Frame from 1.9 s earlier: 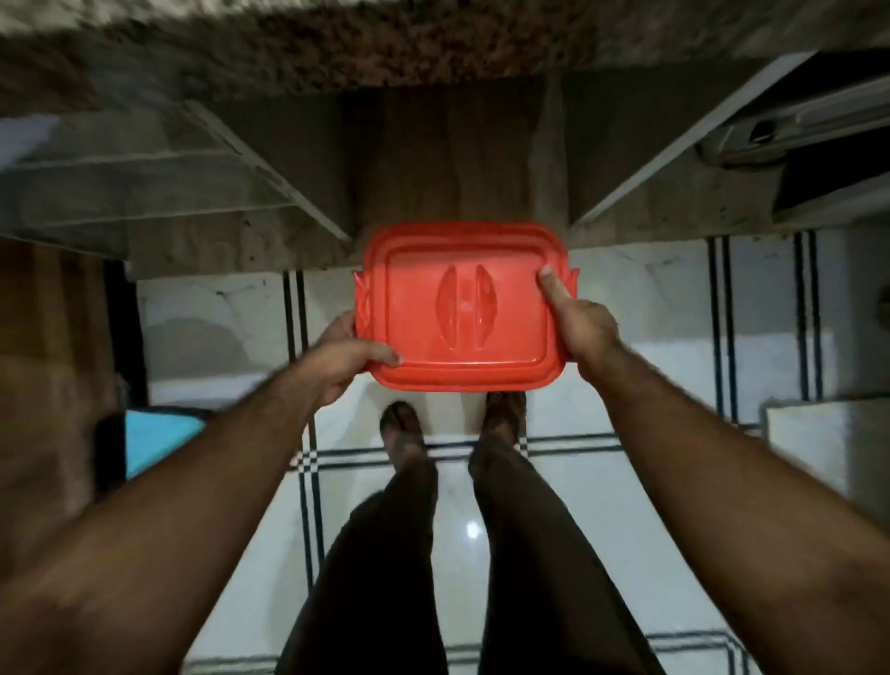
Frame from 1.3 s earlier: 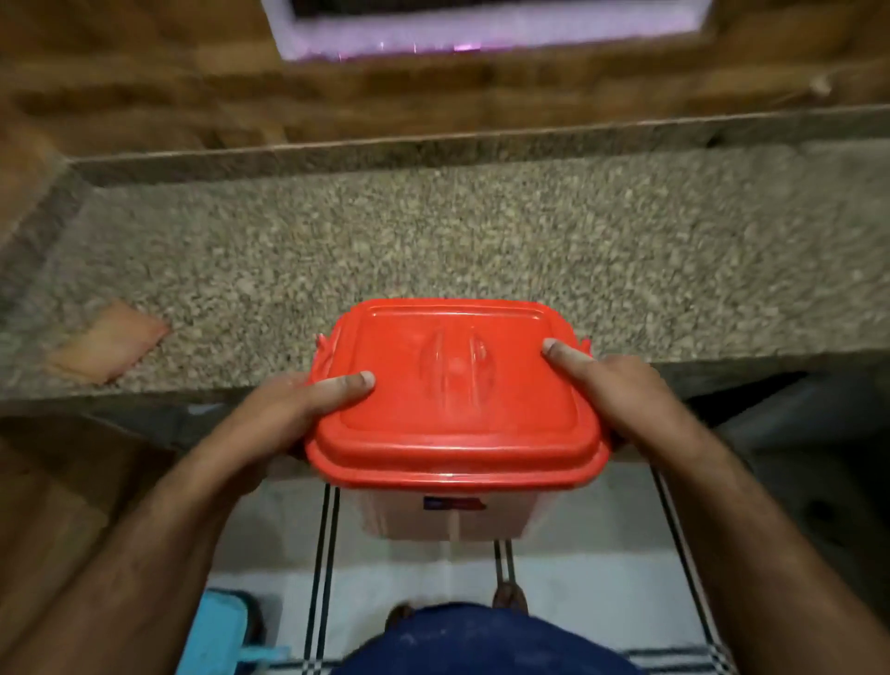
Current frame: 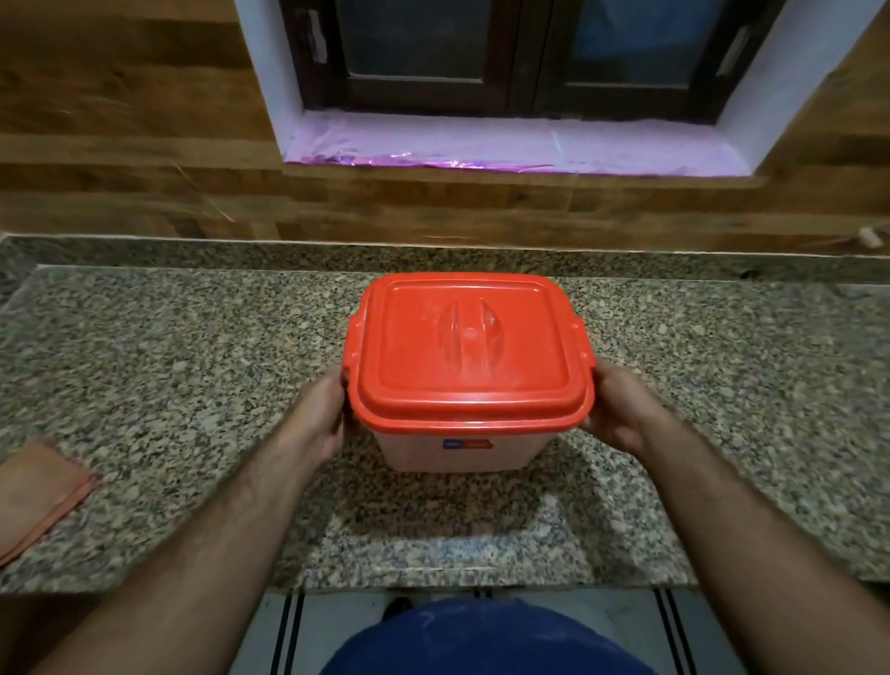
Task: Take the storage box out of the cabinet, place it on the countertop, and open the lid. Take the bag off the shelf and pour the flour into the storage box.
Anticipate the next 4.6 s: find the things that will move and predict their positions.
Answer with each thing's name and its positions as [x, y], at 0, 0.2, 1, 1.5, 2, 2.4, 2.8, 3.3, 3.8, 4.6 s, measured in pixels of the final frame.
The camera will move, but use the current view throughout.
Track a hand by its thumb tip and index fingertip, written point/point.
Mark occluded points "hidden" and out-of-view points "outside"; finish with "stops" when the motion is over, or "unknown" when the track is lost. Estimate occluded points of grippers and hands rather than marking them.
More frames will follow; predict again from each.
translucent plastic storage box: [463, 445] [483, 414] [483, 414] [481, 349] [478, 350] [477, 356] [466, 384] stops
red plastic lid: [469, 348] [470, 346] [474, 260] [671, 202] [645, 355] [631, 383] [606, 450] stops
left hand: [358, 362]/[382, 373] [337, 346]/[356, 364] [286, 308]/[315, 320] [581, 428]/[520, 425] [579, 431]/[518, 427] [590, 418]/[521, 424] [436, 265]/[425, 279] outside unknown
right hand: [577, 365]/[553, 374] [603, 331]/[570, 357] [558, 256]/[563, 242] [678, 220]/[747, 198] [629, 400]/[614, 389] [592, 446]/[606, 445] [495, 212]/[497, 231] outside unknown

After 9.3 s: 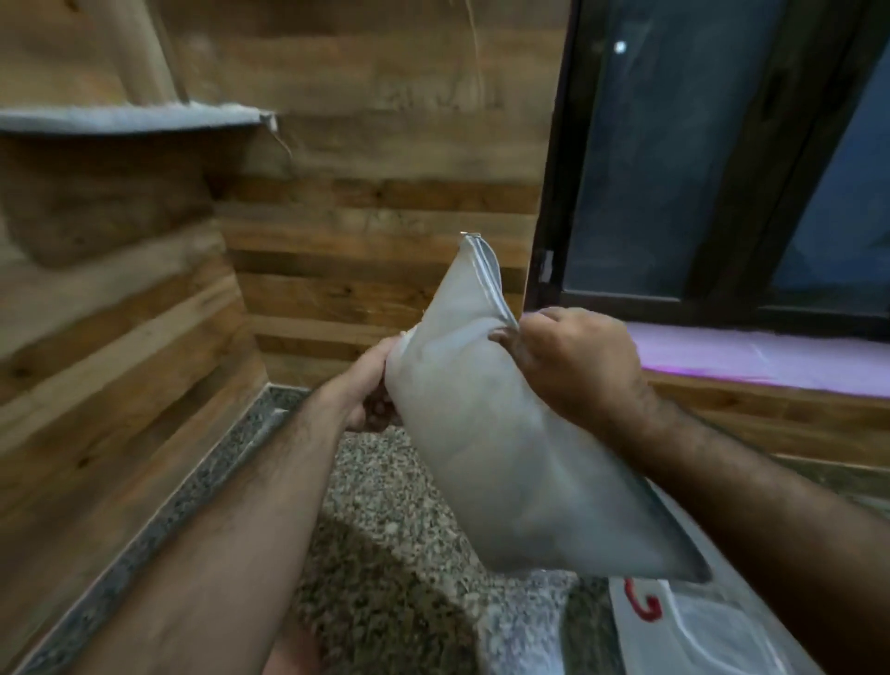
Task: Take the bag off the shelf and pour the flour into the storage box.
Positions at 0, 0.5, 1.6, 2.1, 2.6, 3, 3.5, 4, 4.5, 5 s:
white zippered flour bag: [508, 445] [598, 403] [749, 441] [776, 455] [798, 482] [814, 521] [795, 545] [747, 534] [777, 549] [814, 567]
left hand: [415, 334]/[403, 382] [444, 305]/[419, 335] [686, 268]/[691, 286] [764, 279]/[781, 301] [838, 319]/[840, 344] [876, 361]/[866, 372] outside [643, 416]/[598, 435] [631, 433]/[619, 466] [733, 412]/[694, 449]
right hand: [496, 328]/[538, 356] [651, 294]/[683, 328] [817, 434]/[798, 465] [848, 479]/[796, 485] [867, 556]/[868, 586] outside [878, 531]/[862, 514] [869, 545]/[853, 531] outside [793, 505]/[801, 498]

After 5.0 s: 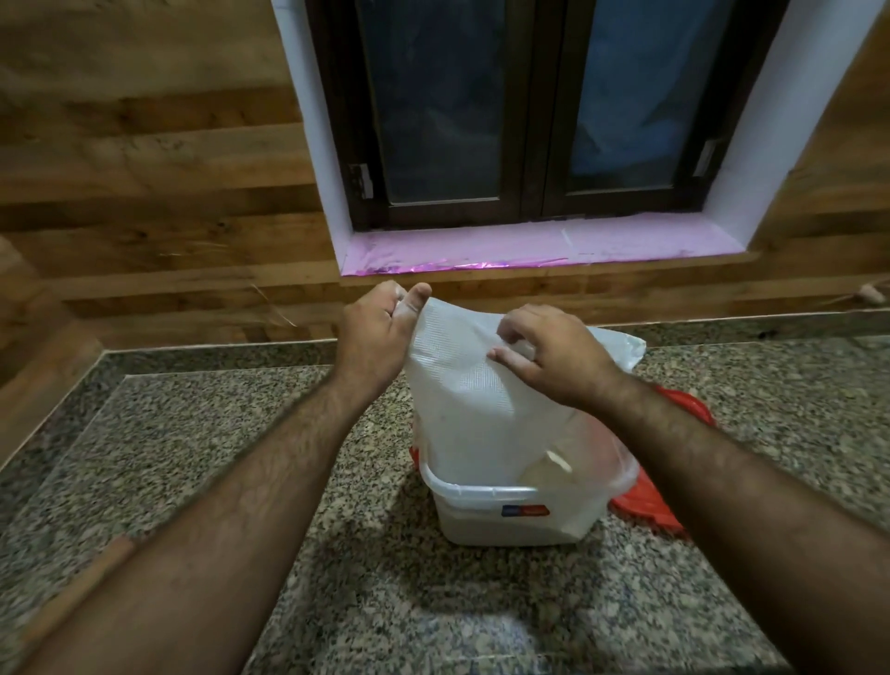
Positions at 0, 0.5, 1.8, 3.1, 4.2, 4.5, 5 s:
white zippered flour bag: [501, 397] [499, 398] [496, 393] [507, 388] [507, 390] [494, 328] [442, 338]
left hand: [425, 281]/[408, 321] [360, 333]/[409, 324] [447, 303]/[406, 333] [446, 301]/[398, 321] [507, 339]/[445, 333] [430, 285]/[374, 323] [318, 307]/[362, 333]
right hand: [489, 352]/[506, 346] [492, 331]/[503, 343] [515, 388]/[523, 313] [669, 274]/[638, 279] [639, 360]/[586, 331] [651, 322]/[601, 328] [548, 269]/[513, 277]

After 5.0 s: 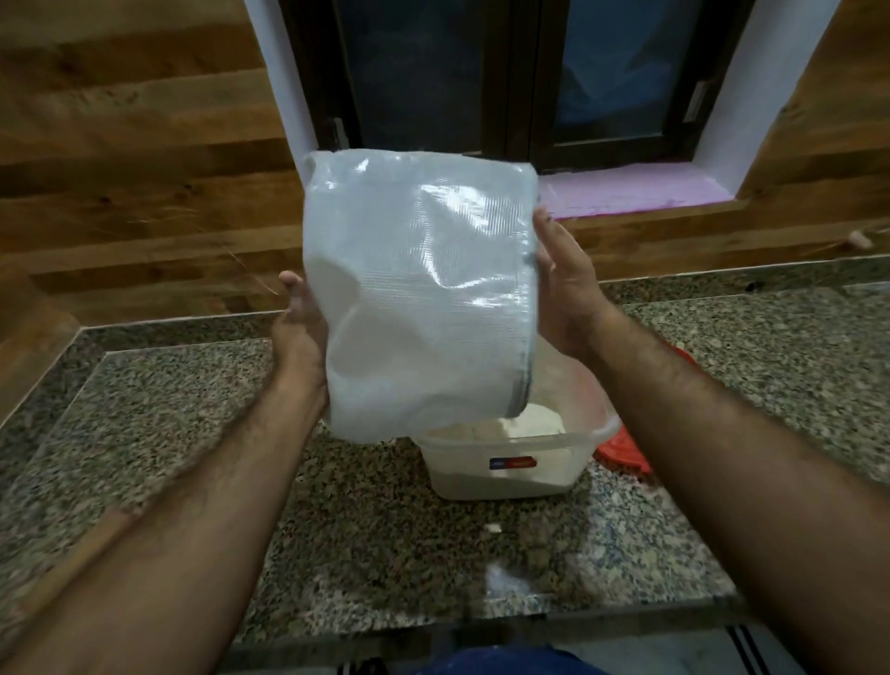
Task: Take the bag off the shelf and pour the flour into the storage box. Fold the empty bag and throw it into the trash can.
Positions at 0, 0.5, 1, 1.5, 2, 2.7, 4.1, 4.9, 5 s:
translucent plastic storage box: [521, 443] [521, 443] [521, 443] [521, 443] [521, 443] [521, 443] [538, 390] [546, 427] [546, 427]
red plastic lid: [633, 438] [633, 438] [633, 438] [633, 438] [633, 438] [633, 438] [675, 372] [525, 267] [521, 303]
white zippered flour bag: [421, 292] [356, 324] [263, 419] [267, 461] [291, 459] [302, 463] [316, 448] stops
left hand: [290, 264]/[341, 292] [317, 361]/[348, 367] [209, 392]/[245, 419] [259, 426]/[241, 393] [290, 447]/[296, 410] [299, 457]/[305, 414] [564, 435]/[515, 442] [405, 240]/[392, 243] [418, 289]/[409, 282]
right hand: [527, 211]/[492, 224] [389, 238]/[389, 233] [322, 376]/[316, 351] [312, 420]/[336, 384] [271, 518]/[296, 454] [294, 549]/[312, 471] [646, 403]/[649, 402] [615, 230]/[586, 252] [608, 254]/[589, 294]

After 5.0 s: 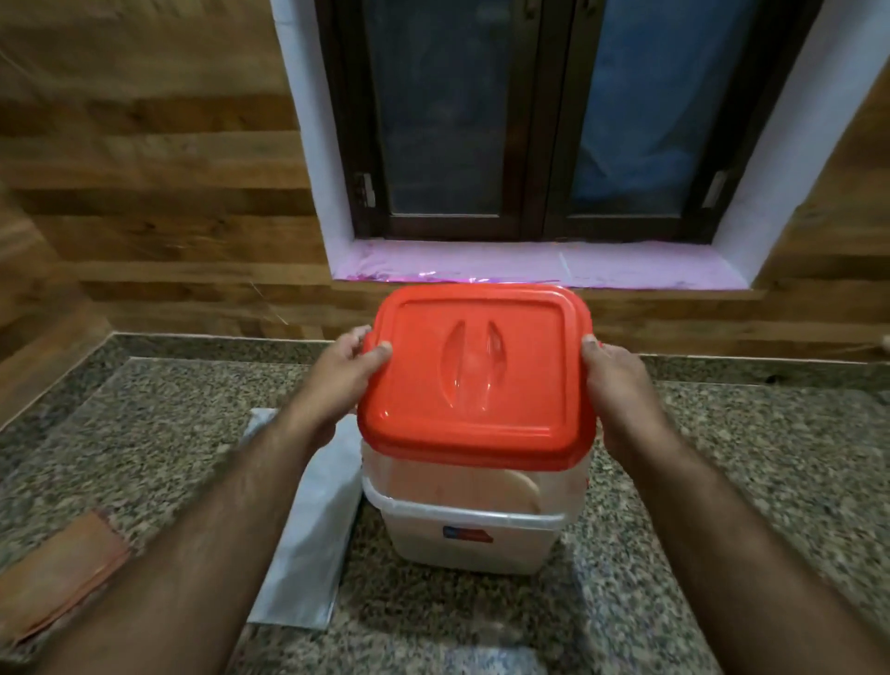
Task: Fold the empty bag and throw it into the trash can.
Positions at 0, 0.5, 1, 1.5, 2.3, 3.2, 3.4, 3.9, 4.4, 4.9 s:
translucent plastic storage box: [473, 509] [473, 509] [473, 509] [462, 526] [480, 423] [496, 392] stops
red plastic lid: [477, 373] [479, 444] [477, 446] [478, 444] [486, 350] [498, 323] stops
white zippered flour bag: [306, 522] [306, 522] [306, 522] [306, 522] [306, 522] [306, 522] [207, 458] [183, 454] [187, 456] [198, 489]
left hand: [392, 343]/[389, 334] [407, 401]/[383, 405] [417, 422]/[418, 432] [416, 409]/[390, 391] [476, 377]/[447, 344] [305, 449]/[291, 431] [241, 488]/[231, 484] [216, 498]/[222, 490] [212, 497]/[213, 485] [208, 507]/[220, 508]
right hand: [583, 333]/[563, 370] [555, 403]/[568, 436] [539, 416]/[533, 433] [521, 422]/[568, 412] [508, 370]/[537, 350] [360, 488]/[383, 474] [328, 503]/[350, 501] [357, 494]/[340, 479] [361, 491]/[355, 476] [370, 514]/[363, 503]

